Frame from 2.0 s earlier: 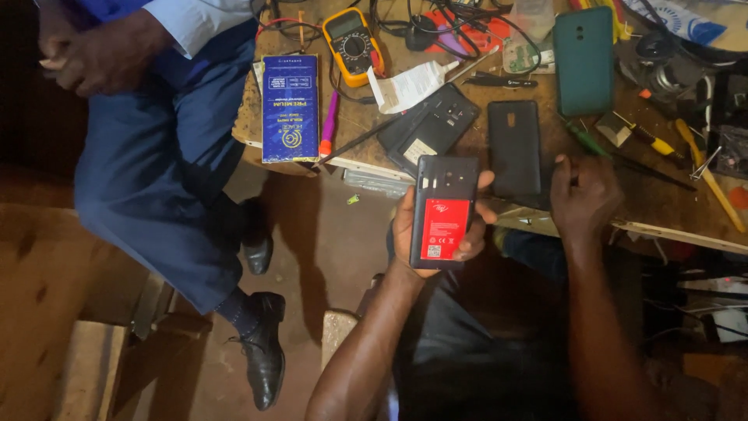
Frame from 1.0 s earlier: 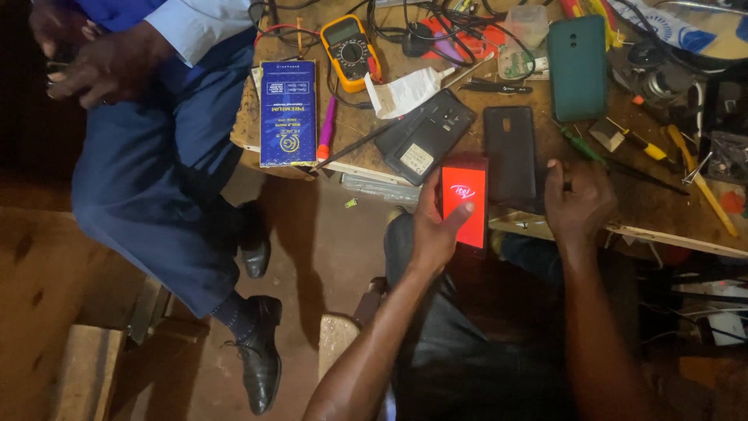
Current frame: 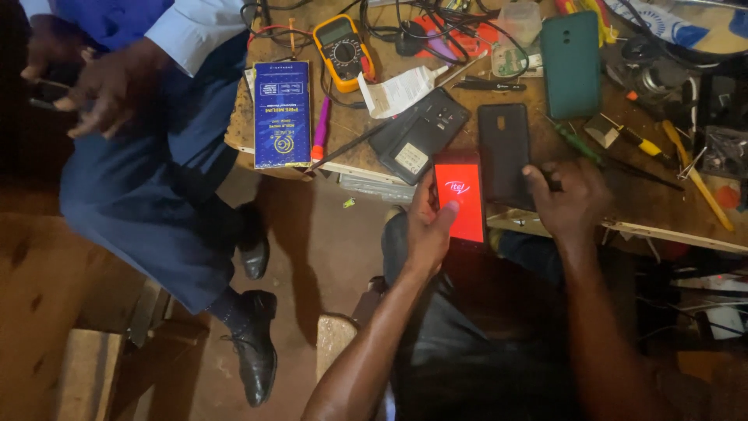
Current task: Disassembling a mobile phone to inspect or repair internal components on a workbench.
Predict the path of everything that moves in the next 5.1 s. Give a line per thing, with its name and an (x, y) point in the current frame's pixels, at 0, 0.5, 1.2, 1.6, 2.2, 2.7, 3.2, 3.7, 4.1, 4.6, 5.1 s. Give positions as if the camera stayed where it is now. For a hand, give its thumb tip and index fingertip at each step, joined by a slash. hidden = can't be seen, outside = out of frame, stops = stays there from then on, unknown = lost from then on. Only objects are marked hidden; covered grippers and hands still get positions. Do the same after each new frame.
itel smartphone with red battery: (459, 200) (467, 194) (461, 196) (462, 197) (472, 202) (472, 205) (471, 208) (472, 213) (491, 221) (496, 223) (496, 229)
black phone back cover: (505, 151) (510, 153) (541, 155) (507, 200) (504, 197) (503, 200) hidden hidden hidden hidden hidden
left hand: (454, 201)/(440, 167) (459, 198)/(438, 167) (456, 198)/(443, 174) (455, 192)/(442, 167) (456, 199)/(444, 175) (456, 201)/(443, 176) (443, 196)/(451, 175) (454, 202)/(461, 188) (470, 214)/(474, 200) (471, 218)/(477, 204) (481, 226)/(496, 213)
right hand: (526, 168)/(546, 171) (534, 164)/(544, 171) (576, 164)/(585, 153) (514, 220)/(516, 209) (502, 226)/(500, 212) (489, 227)/(487, 211) (491, 230)/(491, 216) (499, 230)/(498, 210) (530, 208)/(524, 186) (534, 214)/(528, 200) (514, 225)/(516, 210)

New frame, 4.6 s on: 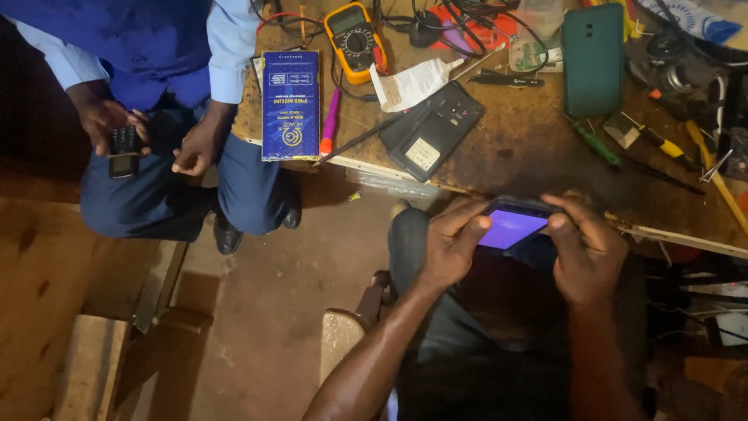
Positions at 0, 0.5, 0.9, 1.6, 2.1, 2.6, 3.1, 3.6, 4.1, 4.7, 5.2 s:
itel smartphone with red battery: (511, 226) (511, 232) (513, 235) (529, 240) (530, 243) (536, 240) (548, 230) (553, 227) (523, 232) (513, 238) (517, 237)
left hand: (485, 220)/(492, 205) (497, 229)/(512, 216) (497, 230)/(509, 217) (501, 238)/(516, 227) (505, 238)/(515, 229) (506, 240)/(503, 227) (490, 230)/(497, 224) (489, 224)/(495, 228) (488, 225)/(487, 225) (509, 246)/(511, 225) (513, 247)/(511, 221)
right hand: (552, 218)/(545, 203) (531, 229)/(532, 213) (526, 234)/(532, 211) (513, 246)/(523, 221) (524, 241)/(528, 224) (544, 244)/(551, 224) (581, 244)/(588, 226) (598, 238)/(614, 222) (539, 245)/(539, 228) (527, 240)/(526, 225) (531, 235)/(531, 218)

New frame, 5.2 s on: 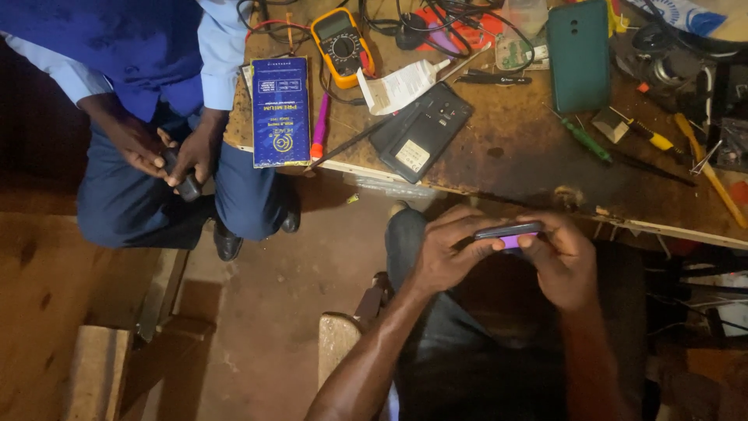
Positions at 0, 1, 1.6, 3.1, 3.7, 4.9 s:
itel smartphone with red battery: (508, 234) (543, 243) (546, 230) (479, 205) (481, 207) (495, 217)
green phone case: (579, 57) (579, 57) (579, 57) (579, 57) (627, 78) (505, 216)
left hand: (504, 245)/(502, 219) (515, 254)/(508, 239) (493, 240)/(496, 216) (463, 202)/(467, 186) (467, 202)/(473, 197) (463, 215)/(484, 198)
right hand: (523, 232)/(523, 214) (558, 243)/(566, 231) (583, 238)/(600, 229) (593, 103)/(595, 107) (642, 111)/(642, 103) (525, 235)/(502, 217)

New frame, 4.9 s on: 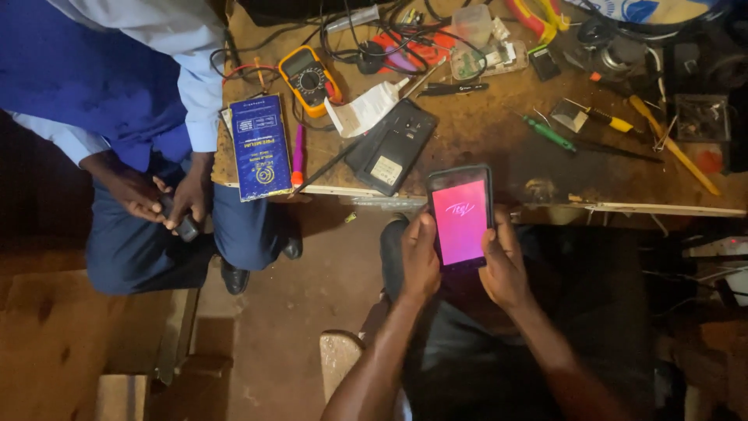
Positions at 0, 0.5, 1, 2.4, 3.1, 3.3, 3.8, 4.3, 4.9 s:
itel smartphone with red battery: (460, 220) (469, 228) (478, 237) (442, 206) (438, 211) (438, 211) (435, 215) (442, 219) (442, 220)
green phone case: (460, 218) (470, 224) (477, 232) (442, 206) (437, 211) (438, 211) (434, 215) (441, 219) (442, 220)
left hand: (431, 222)/(451, 204) (450, 222)/(444, 252) (469, 225)/(465, 244) (428, 212)/(427, 206) (409, 206)/(422, 200) (392, 215)/(438, 219) (397, 205)/(457, 196) (407, 207)/(459, 199) (407, 207)/(453, 199)
right hand: (487, 233)/(467, 219) (492, 214)/(497, 184) (467, 203)/(464, 198) (455, 256)/(443, 258) (460, 253)/(457, 269) (452, 257)/(450, 270) (483, 252)/(474, 239) (482, 248)/(477, 235) (490, 240)/(488, 221)

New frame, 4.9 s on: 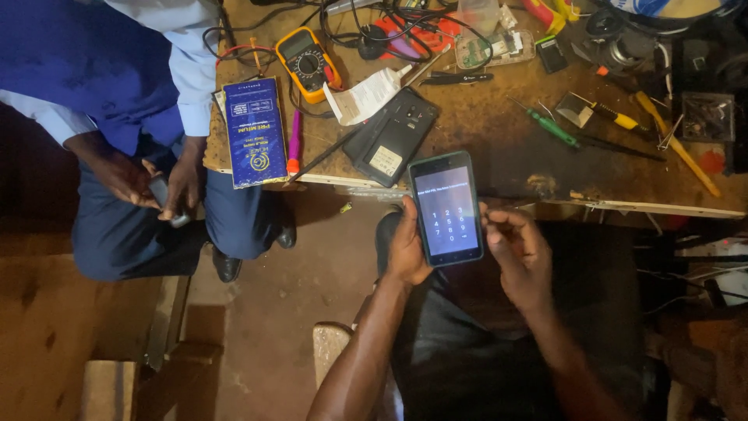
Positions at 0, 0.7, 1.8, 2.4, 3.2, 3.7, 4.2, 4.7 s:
itel smartphone with red battery: (446, 210) (458, 247) (302, 144) (98, 161) stops
green phone case: (446, 210) (459, 247) (300, 149) (186, 162) hidden hidden hidden hidden
black opened phone with white label: (399, 137) (399, 137) (399, 137) (399, 137) (399, 137) (399, 137) (409, 133) (446, 141)
left hand: (410, 196)/(458, 190) (398, 204)/(463, 222) (421, 191)/(434, 185) (436, 195)/(445, 193) (468, 221)/(479, 210) (418, 165)/(372, 137) (426, 174)/(387, 143) (461, 184)/(426, 151)
right hand: (495, 233)/(493, 214) (492, 258)/(453, 170) (304, 183)/(336, 85) (236, 209)/(265, 86) (514, 153)/(513, 147) (502, 145)/(502, 145) stops

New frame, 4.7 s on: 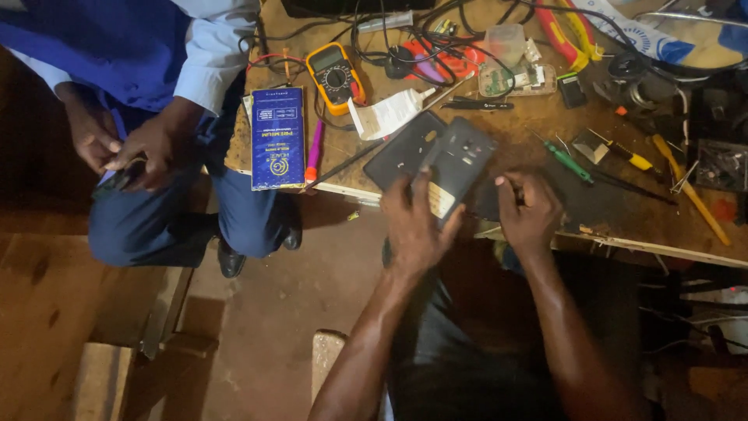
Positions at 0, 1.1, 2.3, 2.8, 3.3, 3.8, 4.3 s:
black opened phone with white label: (455, 166) (493, 238) (496, 236) (489, 234) (486, 233) (485, 231) (482, 224)
left hand: (466, 208)/(434, 174) (485, 230)/(485, 229) (491, 229)/(490, 205) (485, 225)/(489, 195) (486, 226)/(483, 191) (488, 225)/(481, 187) (483, 226)/(476, 189)
right hand: (504, 175)/(504, 171) (501, 209)/(485, 201) (508, 206)/(491, 218) (503, 220)/(503, 201) (504, 220)/(504, 210) (508, 221)/(504, 219) (509, 231)/(503, 229)

